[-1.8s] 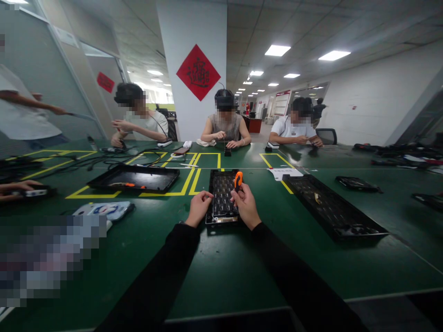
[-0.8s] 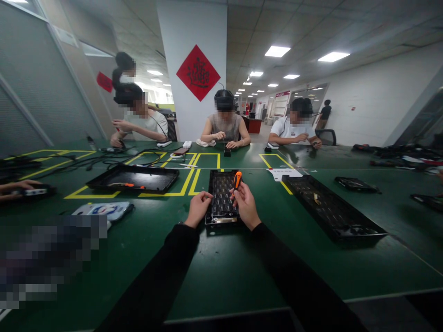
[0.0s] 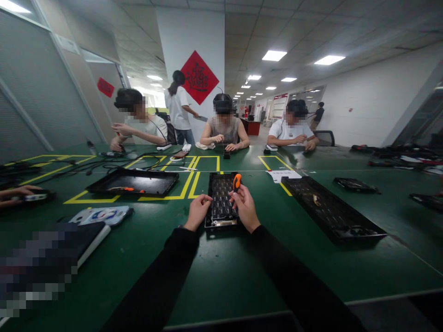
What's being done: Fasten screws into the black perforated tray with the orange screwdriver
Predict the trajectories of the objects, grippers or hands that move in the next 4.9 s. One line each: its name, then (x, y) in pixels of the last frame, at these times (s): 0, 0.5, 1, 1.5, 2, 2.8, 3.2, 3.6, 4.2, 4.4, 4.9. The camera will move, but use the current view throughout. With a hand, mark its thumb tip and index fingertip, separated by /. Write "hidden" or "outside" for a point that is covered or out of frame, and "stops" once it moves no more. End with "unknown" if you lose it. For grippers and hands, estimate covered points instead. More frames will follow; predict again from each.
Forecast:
left hand: (210, 202)/(212, 201) (211, 201)/(212, 201) (156, 217)/(137, 201) (142, 216)/(119, 207) (177, 211)/(170, 194) (208, 196)/(210, 198) stops

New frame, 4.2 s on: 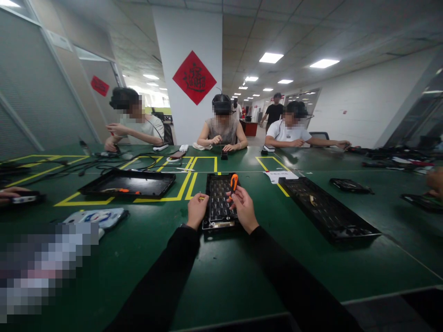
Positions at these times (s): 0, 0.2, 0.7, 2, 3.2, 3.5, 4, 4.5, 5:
orange screwdriver: (234, 184) (233, 184) (234, 185) (233, 185) (232, 184) (231, 185) (233, 185) (237, 184) (248, 182)
left hand: (207, 197)/(208, 199) (208, 197)/(208, 199) (208, 197)/(208, 199) (208, 197)/(208, 199) (208, 197)/(208, 199) (208, 197)/(208, 199) (223, 200)/(226, 215) (224, 200)/(227, 217) (206, 197)/(201, 206)
right hand: (233, 195)/(232, 186) (229, 197)/(231, 189) (231, 195)/(230, 188) (231, 196)/(232, 186) (232, 197)/(234, 183) (229, 199)/(231, 186) (230, 198)/(232, 186) (232, 196)/(236, 186) (242, 185)/(245, 185)

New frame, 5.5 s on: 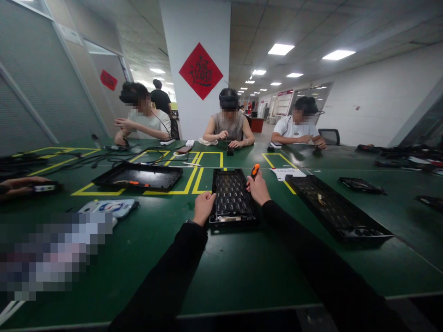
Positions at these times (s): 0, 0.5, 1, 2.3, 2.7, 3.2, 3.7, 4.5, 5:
orange screwdriver: (254, 172) (256, 175) (255, 175) (258, 186) (254, 186) (259, 184) (255, 186) (250, 186) (246, 185)
left hand: (214, 195)/(207, 202) (215, 194)/(207, 202) (215, 194)/(207, 202) (232, 207)/(232, 203) (232, 208)/(234, 205) (229, 203)/(232, 193) (210, 190)/(213, 191) (213, 191)/(215, 192) (214, 191)/(216, 193)
right hand: (249, 177)/(252, 176) (250, 179)/(253, 178) (251, 180)/(253, 179) (251, 187)/(252, 189) (246, 190)/(247, 189) (252, 189)/(251, 189) (249, 192)/(248, 192) (244, 195)/(244, 194) (239, 197)/(243, 195)

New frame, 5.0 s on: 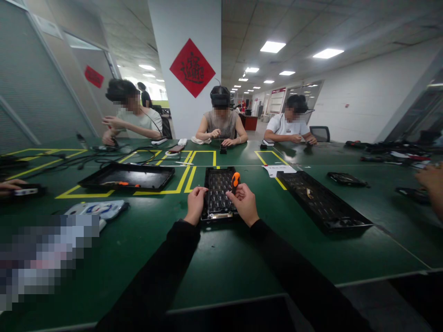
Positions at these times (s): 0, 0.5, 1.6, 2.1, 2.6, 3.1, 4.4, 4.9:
right hand: (229, 194)/(234, 192) (234, 190)/(235, 180) stops

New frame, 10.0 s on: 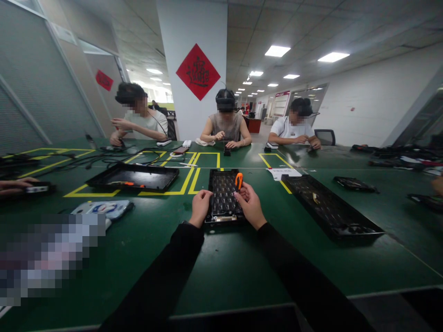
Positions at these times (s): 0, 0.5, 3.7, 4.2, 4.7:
orange screwdriver: (239, 183) (240, 182) (249, 185) (255, 184) hidden
right hand: (237, 194)/(238, 183) (234, 196)/(236, 189) (244, 189)/(241, 187) (249, 186)/(244, 189) unknown

